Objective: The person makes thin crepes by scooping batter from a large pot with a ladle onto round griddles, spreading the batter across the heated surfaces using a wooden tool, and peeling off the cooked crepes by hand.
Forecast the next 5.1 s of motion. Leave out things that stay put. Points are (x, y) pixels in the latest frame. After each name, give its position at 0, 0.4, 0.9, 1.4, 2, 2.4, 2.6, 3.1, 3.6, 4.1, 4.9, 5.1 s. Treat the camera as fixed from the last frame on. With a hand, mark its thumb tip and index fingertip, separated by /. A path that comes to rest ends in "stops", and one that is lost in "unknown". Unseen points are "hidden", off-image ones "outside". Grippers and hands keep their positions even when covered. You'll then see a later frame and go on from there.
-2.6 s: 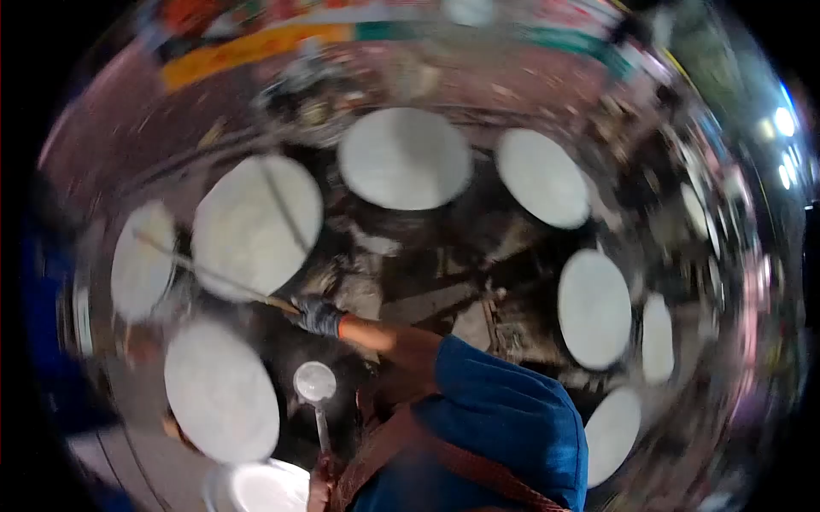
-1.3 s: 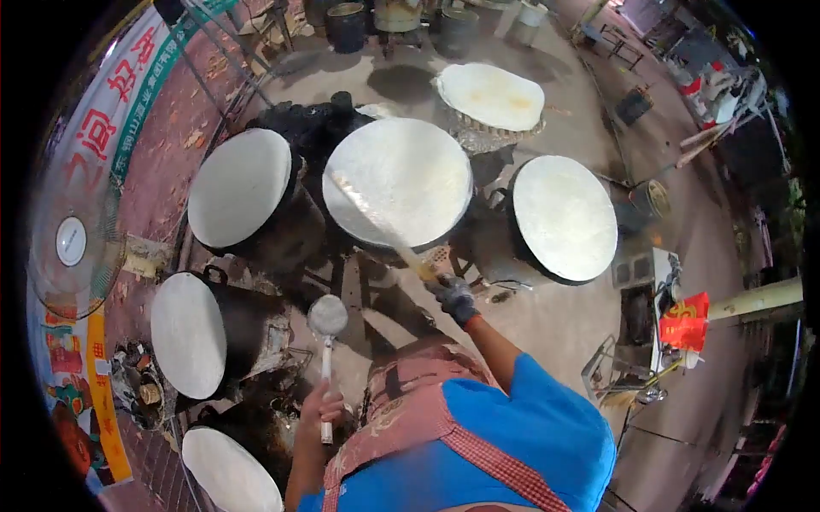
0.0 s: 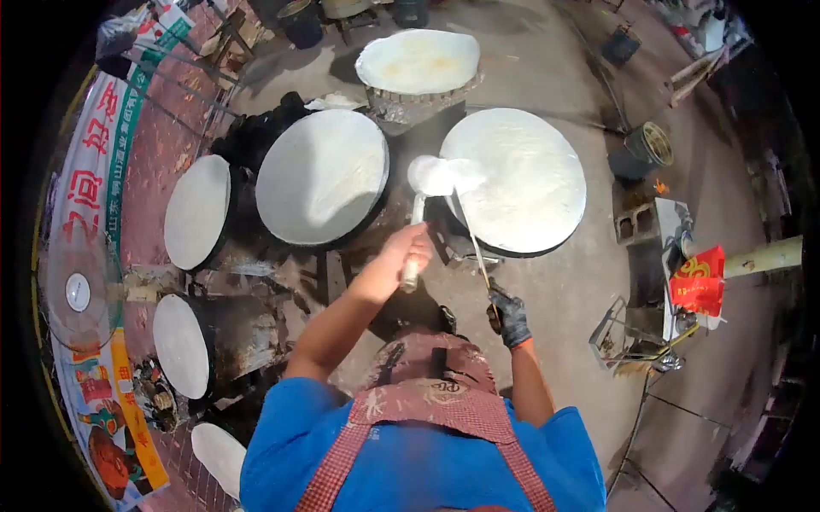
metal ladle with white handle: (420, 205) (359, 244) (289, 317) (241, 347) (206, 329) (214, 330) (219, 335) (206, 328) (214, 325) (241, 272) (239, 282) (237, 335)
long flat wooden spreader: (475, 250) (482, 232) (524, 211) (253, 196) (224, 244) (202, 277) (206, 277) (142, 225) (161, 65) outside (398, 38) (281, 117)
thin round white crepe: (197, 211) (197, 211) (197, 211) (197, 211) (197, 211) (197, 211) (195, 212) (187, 213) (186, 126) (397, 26) (412, 61) (412, 61)
left hand: (419, 226)/(411, 241) (334, 285)/(336, 306) (290, 341)/(292, 350) (251, 369)/(255, 359) (214, 348)/(220, 337) (219, 348)/(223, 345) (225, 351)/(228, 350) (212, 344)/(215, 345) (218, 342)/(222, 338) (237, 298)/(246, 286) (244, 312)/(251, 301) (256, 357)/(261, 353)
right hand: (494, 298)/(493, 285) (506, 295)/(512, 279) (518, 270)/(524, 262) (290, 215)/(292, 195) (258, 228)/(253, 216) (209, 223)/(202, 225) (200, 218)/(199, 219) (162, 184)/(160, 180) (190, 92)/(199, 86) (430, 30)/(430, 34) (383, 85)/(394, 88) (314, 139)/(321, 121)

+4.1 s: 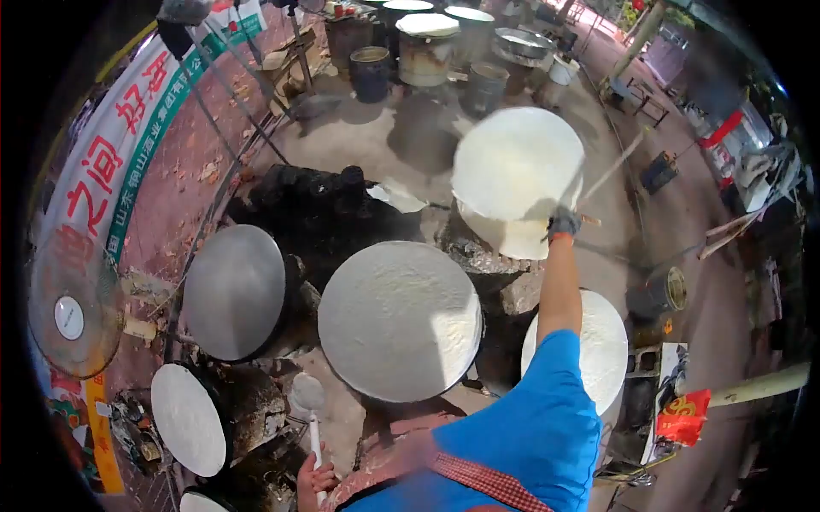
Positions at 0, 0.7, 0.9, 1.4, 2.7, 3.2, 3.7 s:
metal ladle with white handle: (313, 426) (313, 440) (315, 494) outside hidden hidden outside
long flat wooden spreader: (609, 173) (536, 209) (384, 258) outside hidden outside (310, 472)
thin round white crepe: (518, 166) (515, 205) stops
left hand: (310, 454)/(321, 444) (323, 474)/(331, 464) outside outside unknown
right hand: (560, 200)/(556, 202) (505, 259)/(510, 261) (422, 304)/(432, 282) outside outside outside (363, 459)/(360, 449)

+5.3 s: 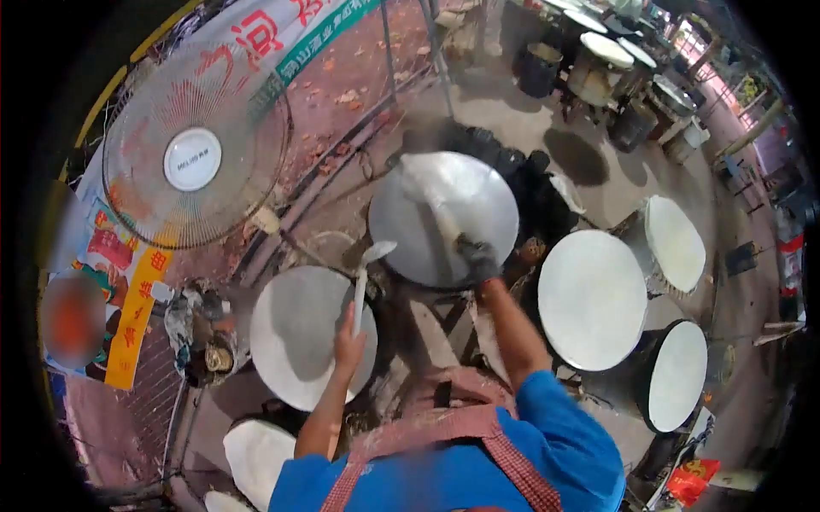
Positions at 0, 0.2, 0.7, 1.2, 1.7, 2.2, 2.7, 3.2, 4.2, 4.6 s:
metal ladle with white handle: (363, 282) (361, 282) (367, 287) (361, 313) (355, 337) (350, 357) (341, 384) (323, 402) (350, 395) (365, 371)
long flat wooden spreader: (442, 218) (466, 217) (455, 206) (454, 183) (426, 213) (438, 235) (459, 255) (434, 294) (487, 238) (485, 255)
left hand: (364, 335)/(353, 307) (360, 334)/(349, 306) (371, 340)/(359, 313) (392, 364)/(366, 348) (391, 380)/(364, 367) (392, 395)/(362, 386) (380, 420)/(351, 409) (354, 449)/(331, 428) (377, 443)/(357, 421) (387, 422)/(368, 399)
right hand: (464, 252)/(468, 242) (479, 264)/(481, 255) (503, 236)/(496, 233) (503, 216)/(495, 214) (503, 220)/(492, 219) (514, 217)/(509, 220) (528, 219)/(528, 224) (462, 335)/(466, 326) (502, 296)/(502, 293) (499, 298)/(502, 291)

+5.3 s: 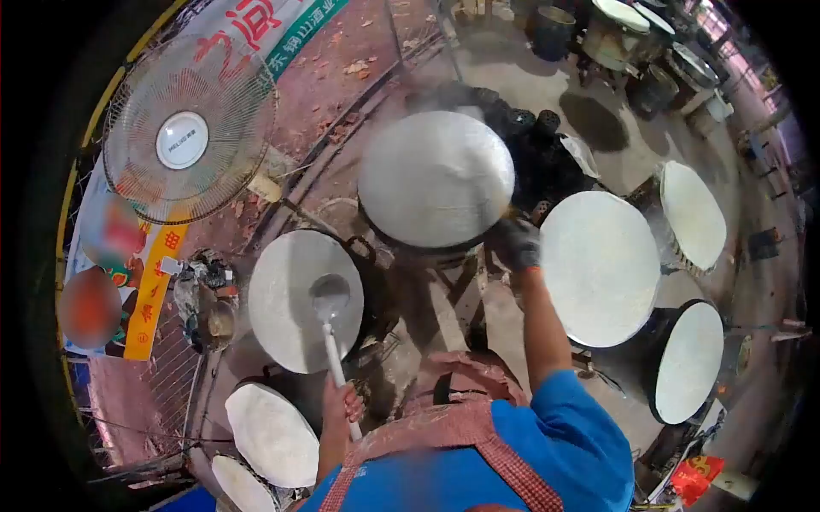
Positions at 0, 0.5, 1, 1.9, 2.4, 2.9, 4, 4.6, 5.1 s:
metal ladle with white handle: (331, 339) (330, 316) (375, 222) (337, 360) outside outside outside outside outside
long flat wooden spreader: (487, 198) (491, 173) (511, 190) (479, 245) (303, 358) (323, 455) (348, 459) (307, 501) outside
thin round white crepe: (272, 434) (272, 434) (272, 434) (272, 434) (272, 434) (272, 434) (275, 443) (274, 465) (237, 493)
left hand: (349, 384)/(341, 365) (337, 348)/(343, 335) (389, 236)/(384, 241) (343, 372)/(353, 385) outside outside outside outside outside
right hand: (497, 234)/(500, 234) (508, 205)/(510, 201) (518, 244)/(526, 235) (472, 280)/(484, 266) (373, 355)/(371, 336) (368, 445)/(362, 431) (291, 436)/(290, 436) (246, 473)/(245, 475) outside

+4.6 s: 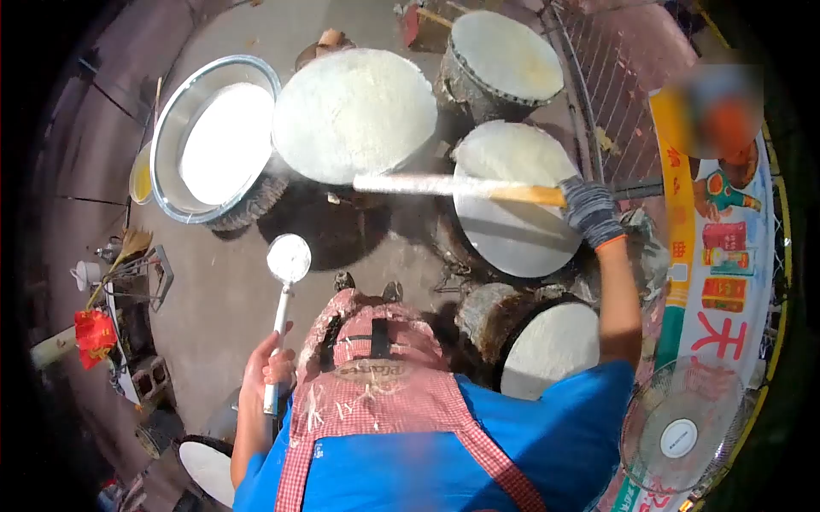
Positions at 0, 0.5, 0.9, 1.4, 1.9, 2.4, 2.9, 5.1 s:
metal ladle with white handle: (283, 305) (244, 263) (256, 250) (272, 214) (177, 192) (197, 195) (150, 166) (548, 180)
long flat wooden spreader: (461, 188) outside (615, 16) (583, 83) (326, 40) (206, 159) (203, 159) (559, 265)
thin round white crepe: (515, 179) (543, 90) (513, 18) (503, 66) (510, 53) stops
left hand: (273, 335)/(289, 324) (235, 297)/(248, 287) (249, 284)/(264, 268) (261, 251)/(280, 233) (178, 217)/(189, 203) (198, 194)/(202, 198) (150, 157)/(150, 162) (519, 189)/(538, 172)
right hand: (566, 203)/(565, 189) (595, 32)/(602, 28) (589, 42)/(588, 48) (547, 100)/(545, 106) (376, 60)/(383, 54) (220, 159)/(232, 152) (218, 185)/(227, 166) (525, 321)/(529, 322)

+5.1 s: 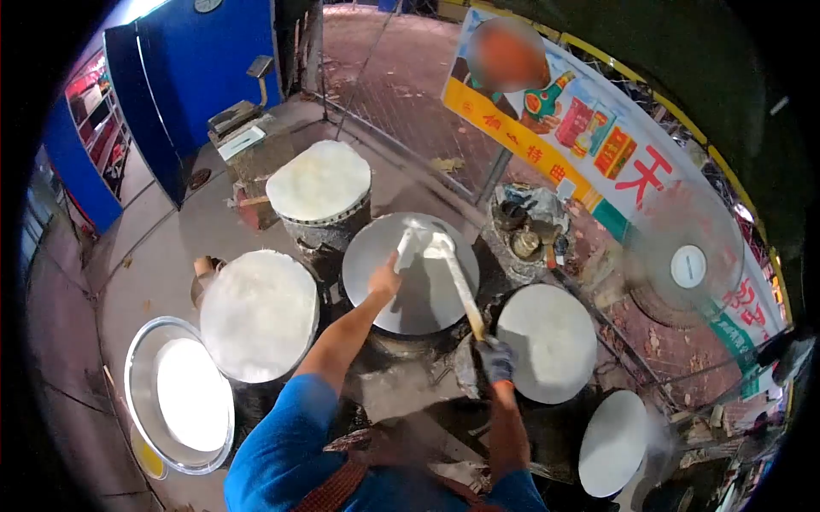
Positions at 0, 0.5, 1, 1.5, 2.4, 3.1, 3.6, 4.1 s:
metal ladle with white handle: (406, 247) (373, 217) (327, 307) (325, 304) (322, 363) (322, 378) (318, 387) (298, 401)
long flat wooden spreader: (463, 289) (438, 265) (449, 267) (409, 265) (456, 248) (416, 290) (423, 294) (433, 311)
left hand: (396, 271)/(395, 248) (357, 260)/(356, 230) (309, 355)/(308, 327) (321, 353)/(313, 328) (331, 408)/(324, 390) (337, 419)/(327, 403) (336, 431)/(328, 421) (310, 450)/(304, 435)
right hand: (479, 343)/(485, 340) (445, 305)/(442, 297) (447, 305)/(445, 301) (432, 317)/(433, 305) (469, 268)/(461, 268) (478, 279)/(468, 279) (476, 279)/(475, 278) (496, 299)/(497, 295)

